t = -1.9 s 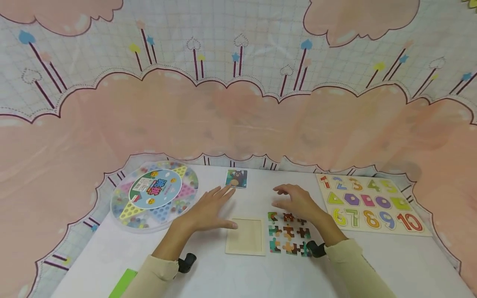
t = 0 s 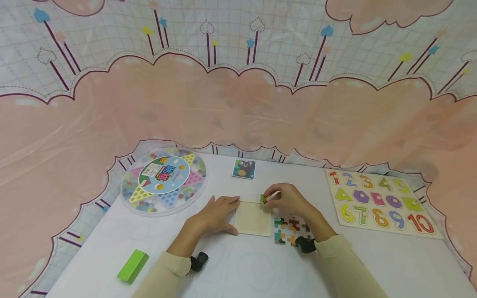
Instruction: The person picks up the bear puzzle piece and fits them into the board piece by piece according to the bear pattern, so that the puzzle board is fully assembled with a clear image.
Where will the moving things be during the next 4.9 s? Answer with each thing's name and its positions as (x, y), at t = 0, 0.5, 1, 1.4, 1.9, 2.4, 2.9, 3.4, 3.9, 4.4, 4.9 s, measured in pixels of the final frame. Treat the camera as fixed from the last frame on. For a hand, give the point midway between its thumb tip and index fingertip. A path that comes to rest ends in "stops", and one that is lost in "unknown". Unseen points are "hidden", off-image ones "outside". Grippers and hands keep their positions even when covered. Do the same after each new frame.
green corner puzzle piece: (265, 199) (248, 207) (245, 206) stops
right hand: (259, 202) (244, 208) (240, 208) (240, 206) (241, 206) (241, 207) (250, 198) (285, 195) (290, 208) stops

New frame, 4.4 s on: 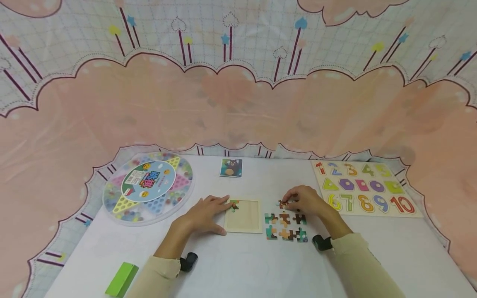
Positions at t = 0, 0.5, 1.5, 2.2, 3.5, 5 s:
bear face puzzle piece: (283, 204) (284, 204) (277, 199) (255, 201) (242, 204) (244, 205)
right hand: (279, 204) (279, 205) (273, 202) (249, 202) (237, 206) (253, 194)

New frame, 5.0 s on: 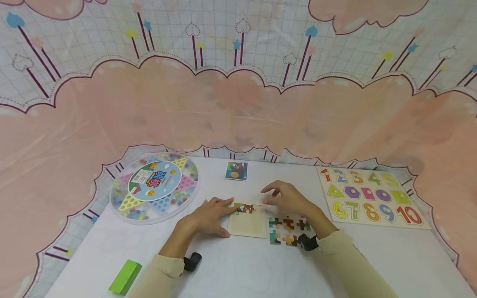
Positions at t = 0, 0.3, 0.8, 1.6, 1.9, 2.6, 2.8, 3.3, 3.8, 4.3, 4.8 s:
dark corner puzzle piece: (302, 212) (302, 212) (302, 212) (303, 209) (303, 209) (298, 204) (289, 203) (268, 201) (260, 207) stops
right hand: (258, 197) (276, 194) (291, 200) (293, 210) (293, 211) (288, 207) (279, 205) (260, 202) (252, 209) stops

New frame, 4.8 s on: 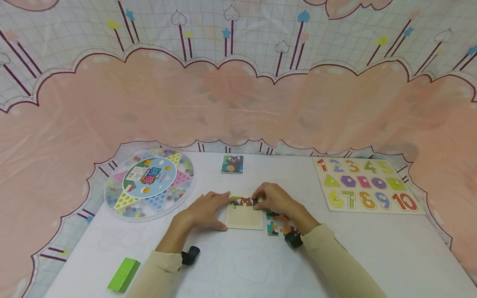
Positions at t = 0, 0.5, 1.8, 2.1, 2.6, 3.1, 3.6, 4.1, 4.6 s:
teal edge puzzle piece: (271, 215) (271, 215) (271, 215) (271, 214) (271, 214) (270, 211) (263, 210) (252, 211) (241, 210)
right hand: (247, 204) (248, 203) (265, 214) (265, 215) (265, 217) (265, 215) (258, 212) (246, 210) (236, 209)

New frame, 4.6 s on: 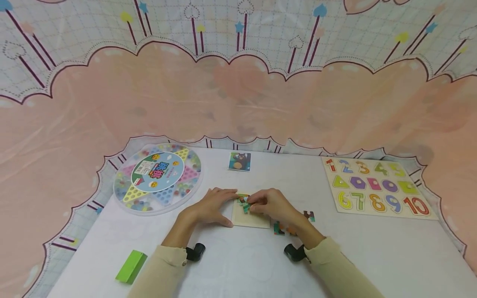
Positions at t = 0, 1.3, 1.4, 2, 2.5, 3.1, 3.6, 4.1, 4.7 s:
right hand: (243, 206) (237, 208) (236, 209) (237, 208) (237, 208) (242, 200) (267, 192) (284, 210) (284, 216)

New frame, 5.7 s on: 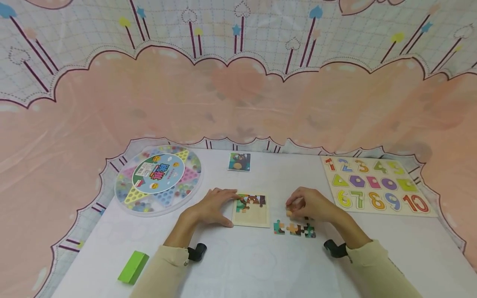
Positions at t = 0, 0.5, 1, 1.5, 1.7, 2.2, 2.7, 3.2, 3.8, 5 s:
bear belly puzzle piece: (291, 210) (280, 206) (265, 207) (251, 206) stops
right hand: (284, 210) (272, 207) (257, 206) (245, 206) (244, 207) (243, 208) (244, 209) (244, 209) (264, 200) (302, 215)

